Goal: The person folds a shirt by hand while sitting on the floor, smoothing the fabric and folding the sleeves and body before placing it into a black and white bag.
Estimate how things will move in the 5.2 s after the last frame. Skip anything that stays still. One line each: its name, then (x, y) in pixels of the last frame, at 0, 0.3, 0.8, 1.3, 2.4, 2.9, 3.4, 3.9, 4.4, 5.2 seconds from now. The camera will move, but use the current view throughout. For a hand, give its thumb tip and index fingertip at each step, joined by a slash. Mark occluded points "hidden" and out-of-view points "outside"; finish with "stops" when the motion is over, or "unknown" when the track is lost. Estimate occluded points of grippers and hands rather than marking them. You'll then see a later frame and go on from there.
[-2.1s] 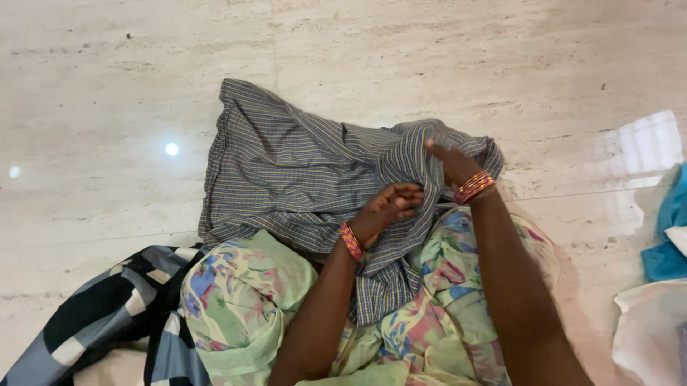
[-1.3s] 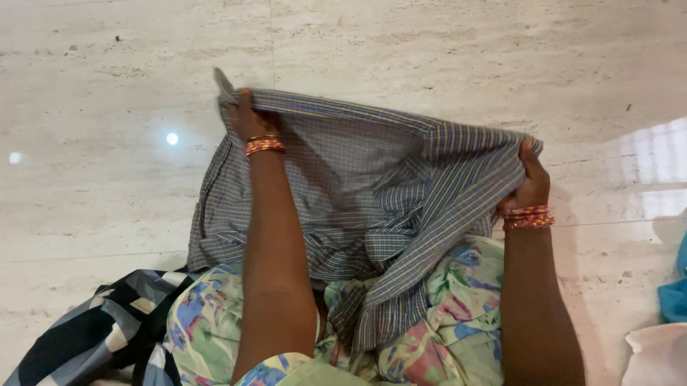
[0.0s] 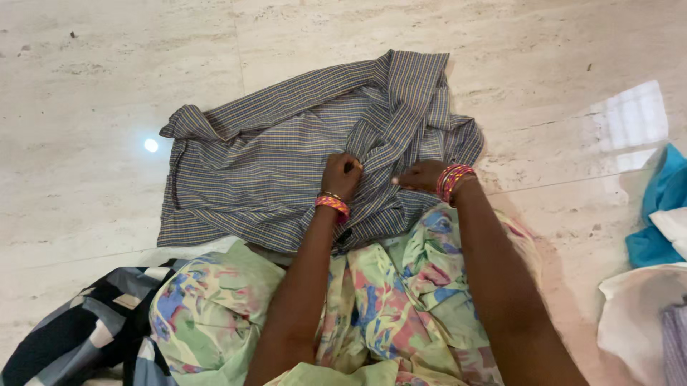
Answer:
grey checked long-sleeved shirt: (327, 161) (334, 156) (340, 151) (359, 158) (338, 158) (336, 144) (340, 151) (346, 152) (338, 150) (344, 151)
left hand: (361, 166)/(356, 165) (354, 160)/(356, 160) (351, 201)/(352, 195) (362, 375)/(368, 370) (216, 108)/(212, 113) (177, 55)/(162, 51) (201, 148)/(193, 146) (189, 162)/(185, 166) (255, 135)/(248, 126) (217, 76)/(216, 79)
right hand: (395, 177)/(407, 187) (394, 148)/(397, 156) (388, 166)/(383, 156) (502, 88)/(487, 81) (430, 150)/(420, 144) (420, 142)/(423, 139) (426, 138)/(436, 127) (432, 138)/(437, 128) (441, 122)/(440, 119) (501, 104)/(486, 97)

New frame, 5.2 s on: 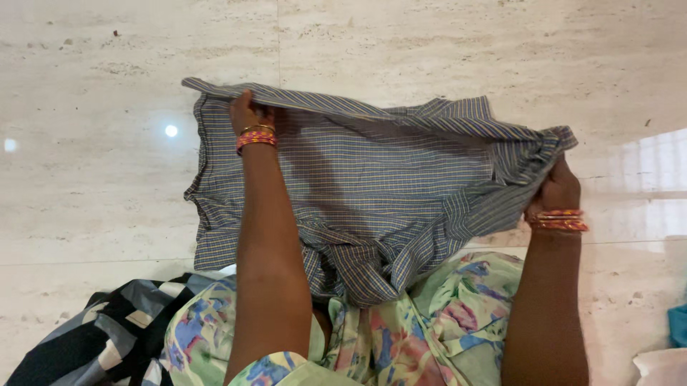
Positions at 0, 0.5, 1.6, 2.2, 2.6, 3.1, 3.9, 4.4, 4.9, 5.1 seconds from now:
grey checked long-sleeved shirt: (370, 182) (351, 192) (337, 199) (346, 188) (349, 190) (346, 187) (351, 188) (376, 176) (376, 179) (371, 182)
left hand: (244, 91)/(242, 94) (208, 160)/(222, 155) (311, 165)/(281, 141) (320, 155)/(299, 134) (336, 160)/(311, 136) (363, 154)/(358, 144) (390, 166)/(388, 150) (338, 35)/(333, 7) (360, 31)/(363, 7) (366, 25)/(365, 25)
right hand: (547, 153)/(530, 142) (516, 167)/(504, 154) (485, 147)/(491, 141) (450, 121)/(465, 98) (420, 159)/(443, 129) (457, 161)/(466, 164) (486, 145)/(478, 151) (492, 152)/(504, 158) (454, 108)/(468, 87) (463, 118)/(464, 104)

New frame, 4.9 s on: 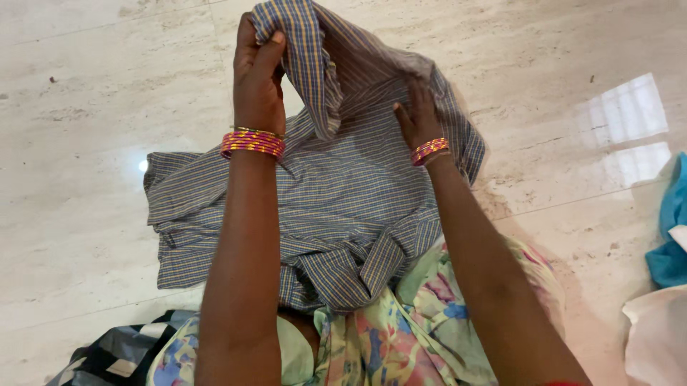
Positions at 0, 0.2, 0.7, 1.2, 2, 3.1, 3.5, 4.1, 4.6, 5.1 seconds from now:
grey checked long-sleeved shirt: (327, 182) (324, 186) (321, 187) (331, 185) (327, 185) (318, 183) (315, 184) (311, 177) (316, 192) (314, 183)
left hand: (277, 43)/(276, 20) (281, 36)/(279, 37) (348, 190)/(348, 202) (227, 154)/(244, 142) (127, 152)/(143, 151) (257, 151)/(234, 138) (245, 161)/(215, 146) (381, 263)/(386, 230) (257, 160)/(263, 148) (282, 200)/(282, 180)
right hand: (392, 102)/(401, 80) (403, 110)/(402, 96) (424, 125)/(430, 119) (441, 122)/(432, 131) (447, 129)/(447, 138) (456, 107)/(458, 106) (428, 117)/(431, 101) (396, 225)/(396, 214) (431, 143)/(431, 127) (393, 142)/(397, 118)

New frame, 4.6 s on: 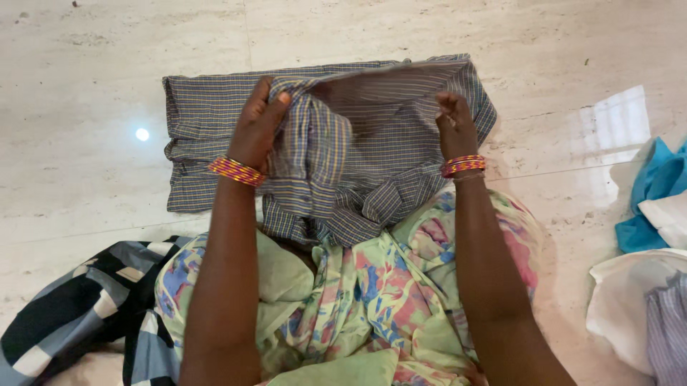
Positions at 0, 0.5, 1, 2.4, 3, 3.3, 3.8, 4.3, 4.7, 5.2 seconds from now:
grey checked long-sleeved shirt: (331, 145) (329, 142) (337, 149) (343, 147) (340, 141) (333, 136) (321, 135) (314, 122) (323, 116) (329, 122)
left hand: (286, 97)/(292, 89) (304, 138)/(303, 127) (252, 110)/(228, 94) (219, 131)/(187, 109) (176, 102)/(161, 90) (224, 135)/(224, 133) (247, 208)/(243, 203) (230, 142)/(220, 133) (223, 148)/(202, 135) (242, 148)/(231, 115)
right hand: (440, 113)/(442, 98) (405, 114)/(411, 92) (401, 123)/(416, 94) (393, 101)/(410, 73) (397, 103)/(413, 74) (391, 99)/(395, 78) (345, 249)/(337, 235) (423, 118)/(425, 108) (352, 170)/(348, 143) (431, 144)/(429, 141)

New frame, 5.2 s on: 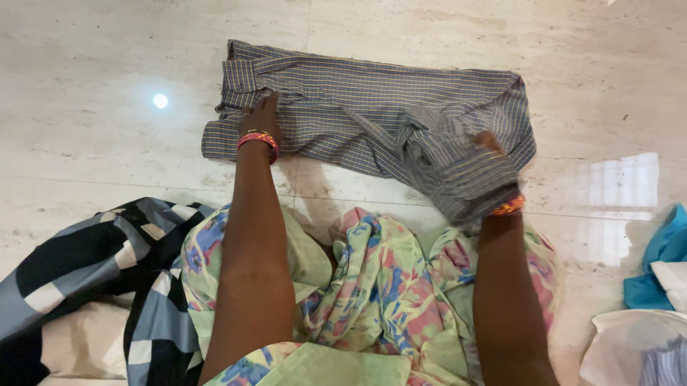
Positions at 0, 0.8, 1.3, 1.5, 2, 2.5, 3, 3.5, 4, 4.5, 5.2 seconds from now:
grey checked long-sleeved shirt: (372, 116) (370, 126) (372, 115) (368, 116) (371, 114) (357, 136) (352, 145) (378, 136) (370, 134) stops
left hand: (279, 123)/(276, 88) (258, 130)/(256, 114) (237, 120)/(239, 111) (234, 102)/(239, 92) (331, 154)/(334, 142) (328, 176)/(320, 172) (377, 120)/(375, 105) outside (245, 61)/(248, 53) (294, 164)/(280, 140) (269, 122)/(254, 109)
right hand: (475, 157)/(473, 154) (442, 125)/(449, 120) (497, 142)/(501, 147) (497, 141)/(506, 143) (467, 155)/(464, 153) (449, 189)/(451, 196) (418, 180)/(418, 178) (468, 133)/(468, 137) (486, 140)/(476, 140) (466, 139)/(461, 141) (472, 139)/(468, 138)

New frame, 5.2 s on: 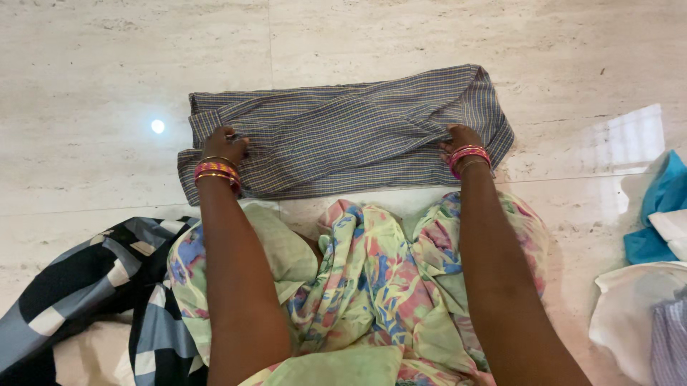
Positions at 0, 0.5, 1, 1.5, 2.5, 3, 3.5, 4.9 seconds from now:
grey checked long-sleeved shirt: (346, 137) (349, 133) (354, 130) (368, 134) (361, 135) (355, 132) (360, 131) (377, 134)
left hand: (247, 141)/(232, 130) (248, 131)/(235, 124) (238, 137)/(221, 125) (273, 154)/(262, 141) (297, 178)/(287, 174) (343, 160)/(309, 127) (300, 131)/(275, 111) (281, 104)/(263, 92)
right hand: (452, 126)/(449, 126) (460, 115)/(460, 110) (462, 130)/(467, 115) (448, 131)/(454, 121) (475, 135)/(499, 116) (369, 148)/(374, 122) (385, 141)/(398, 116) (351, 173)/(347, 145)

